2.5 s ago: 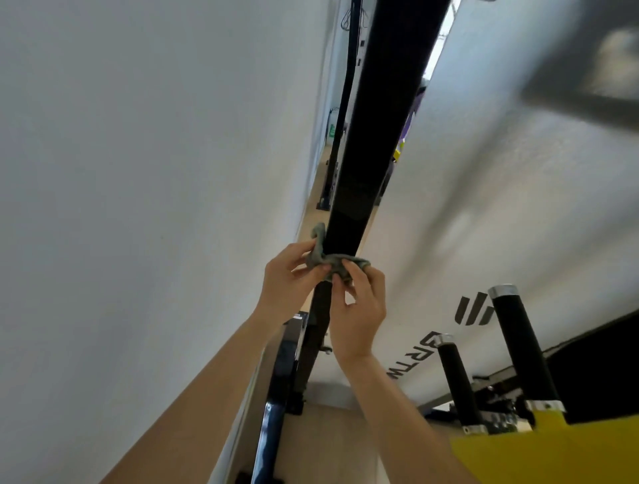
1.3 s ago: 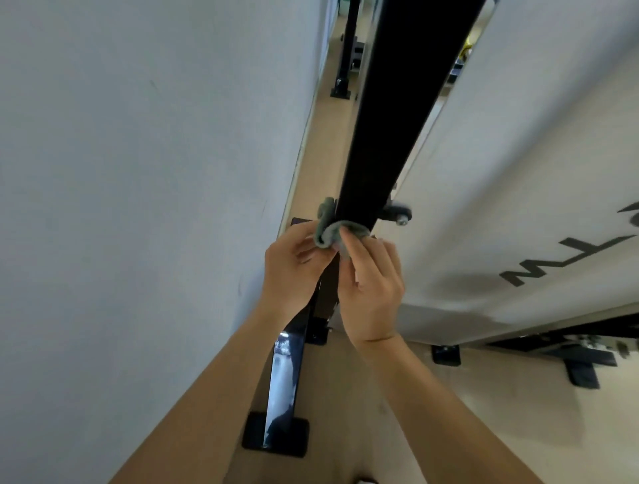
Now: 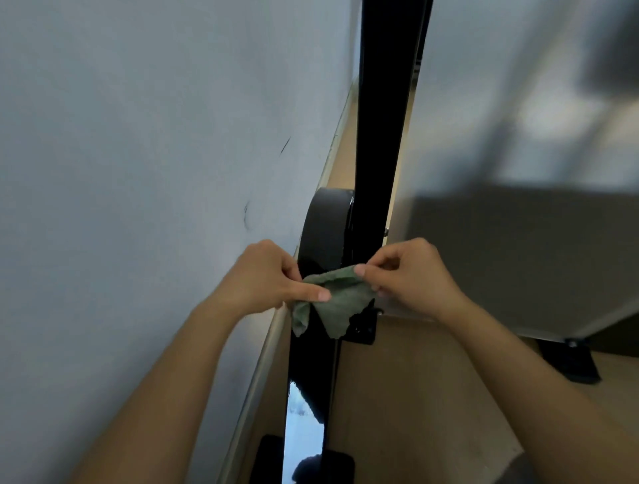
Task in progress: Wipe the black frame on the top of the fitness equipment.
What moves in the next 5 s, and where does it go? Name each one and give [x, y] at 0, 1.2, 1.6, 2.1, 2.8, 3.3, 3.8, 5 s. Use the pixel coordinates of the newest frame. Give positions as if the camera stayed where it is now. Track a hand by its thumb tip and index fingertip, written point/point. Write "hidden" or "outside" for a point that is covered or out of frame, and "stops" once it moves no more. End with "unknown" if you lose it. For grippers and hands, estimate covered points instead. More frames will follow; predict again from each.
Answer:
grey-green cleaning cloth: [334, 299] [322, 272] [324, 237] [323, 282] [317, 386] [305, 467] [312, 397] [374, 315]
left hand: [330, 298]/[297, 298] [314, 275]/[314, 239] [319, 237]/[327, 209] [318, 289]/[314, 250] [301, 392]/[300, 373] outside/[291, 442] [297, 394]/[294, 376] [324, 310]/[327, 279]
right hand: [357, 267]/[366, 277] [336, 295]/[330, 257] [323, 263]/[333, 221] [331, 312]/[338, 269] [331, 369]/[339, 352] [315, 451]/[328, 442] [325, 384]/[335, 374] [378, 298]/[373, 290]

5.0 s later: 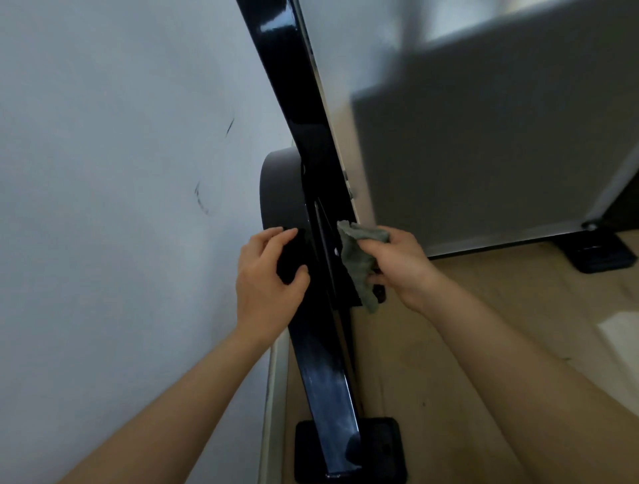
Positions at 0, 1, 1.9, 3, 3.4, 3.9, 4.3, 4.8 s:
grey-green cleaning cloth: [358, 257] [309, 226] [363, 384] [328, 229] [338, 284] [341, 296] [332, 285] [339, 310]
left hand: [302, 266]/[294, 233] [306, 292]/[295, 248] [320, 334]/[301, 267] [319, 336]/[305, 268] stops
right hand: [356, 238]/[350, 232] [304, 243]/[310, 206] [355, 396]/[356, 397] [329, 217]/[317, 225] [337, 280]/[323, 277] [343, 296]/[329, 282] [336, 302]/[322, 285] [347, 327]/[330, 324]

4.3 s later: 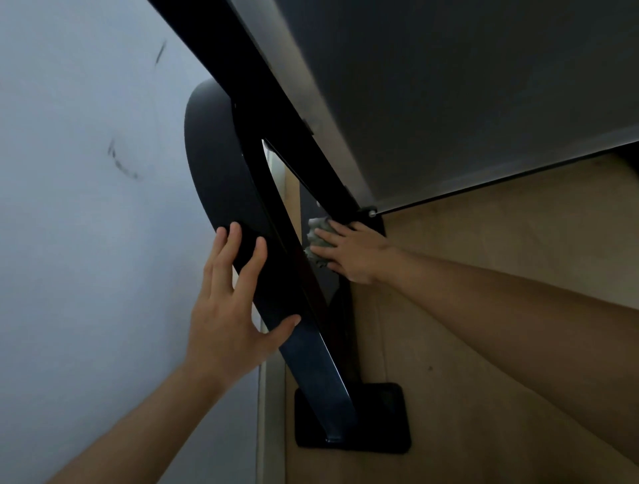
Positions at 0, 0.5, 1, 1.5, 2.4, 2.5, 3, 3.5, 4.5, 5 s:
grey-green cleaning cloth: [319, 242] [329, 270] [338, 275] [295, 207] [333, 233] [324, 227] [275, 155] [208, 205] [234, 288] [283, 366]
left hand: [295, 313]/[259, 238] [295, 313]/[259, 241] [294, 310]/[258, 237] [292, 312]/[255, 238] [283, 316]/[244, 239] [282, 317]/[244, 239] [272, 313]/[246, 242] [176, 200]/[182, 173] [216, 260]/[234, 264] [275, 349]/[284, 351]
right hand: [324, 261]/[309, 242] [339, 289]/[320, 285] [337, 268]/[329, 263] [290, 161]/[270, 189] [339, 227]/[332, 221] [333, 221]/[327, 216] [280, 150]/[274, 144] [209, 182]/[190, 164] [277, 277]/[245, 219] [285, 297]/[261, 237]

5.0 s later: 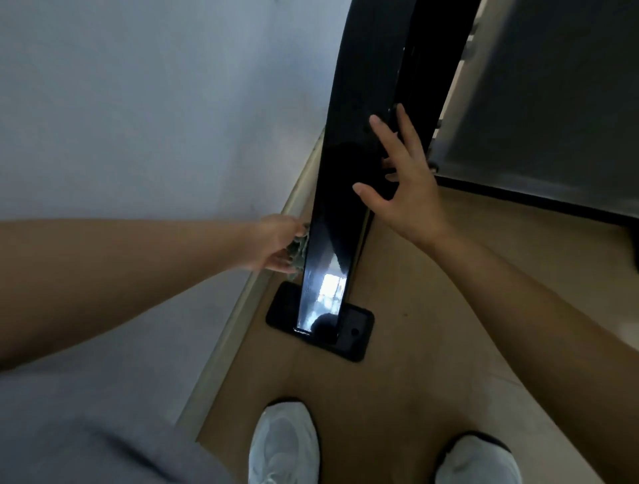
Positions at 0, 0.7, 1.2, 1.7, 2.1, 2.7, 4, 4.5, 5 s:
grey-green cleaning cloth: [299, 251] [308, 214] [312, 222] [302, 319] [342, 317] [335, 220] outside hidden hidden
left hand: [301, 233]/[303, 240] [308, 190]/[309, 190] [317, 216]/[301, 217] [310, 306]/[300, 307] [341, 298]/[328, 303] [340, 204]/[325, 205] outside unknown
right hand: [357, 184]/[375, 117] [360, 181]/[383, 127] [364, 182]/[386, 136] [360, 210]/[386, 173] [357, 224]/[382, 183] [357, 223]/[381, 184] outside unknown

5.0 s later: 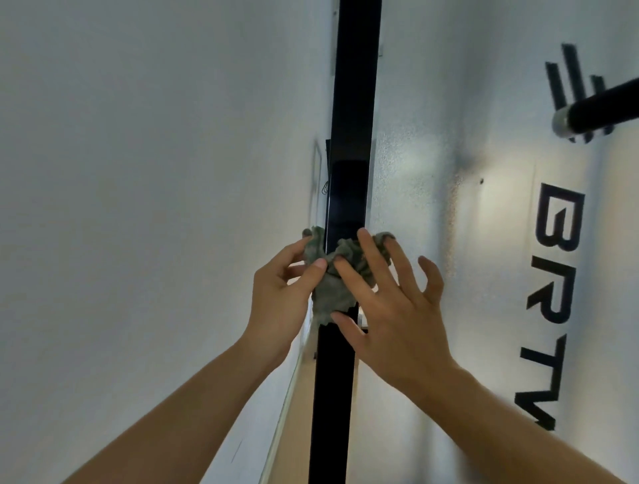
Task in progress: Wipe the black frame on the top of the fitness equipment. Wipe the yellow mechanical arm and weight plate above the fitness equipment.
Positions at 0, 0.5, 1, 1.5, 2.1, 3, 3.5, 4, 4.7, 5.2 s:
grey-green cleaning cloth: [339, 273] [352, 120] [364, 5] outside outside hidden hidden hidden hidden hidden
left hand: [319, 260]/[320, 237] [329, 107]/[326, 90] [336, 0]/outside outside outside unknown
right hand: [340, 310]/[346, 257] [351, 158]/[366, 98] [364, 56]/outside outside unknown

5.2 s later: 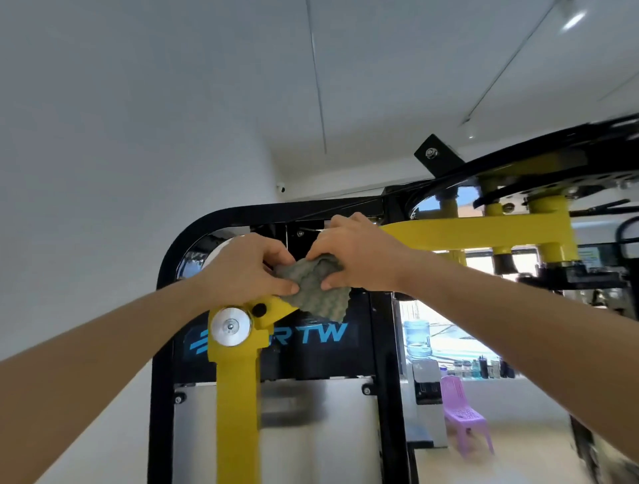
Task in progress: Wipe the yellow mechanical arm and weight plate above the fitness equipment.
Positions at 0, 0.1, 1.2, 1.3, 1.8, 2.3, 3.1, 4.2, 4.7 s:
grey-green cleaning cloth: [316, 285] [338, 273] [502, 241] [505, 240] [529, 240] [552, 236] [556, 221] [490, 231] [427, 239]
left hand: [297, 290]/[296, 274] [319, 280]/[323, 260] [499, 241]/[495, 209] [501, 240]/[497, 204] [515, 242]/[518, 210] [544, 233]/[550, 219] [557, 244]/[556, 233] [488, 251]/[481, 228] [417, 257]/[406, 242]
right hand: [316, 286]/[304, 259] [339, 278]/[328, 245] [513, 238]/[503, 217] [518, 237]/[511, 214] [547, 234]/[542, 218] [580, 231]/[576, 230] [563, 242]/[559, 227] [503, 243]/[497, 209] [446, 242]/[433, 222]

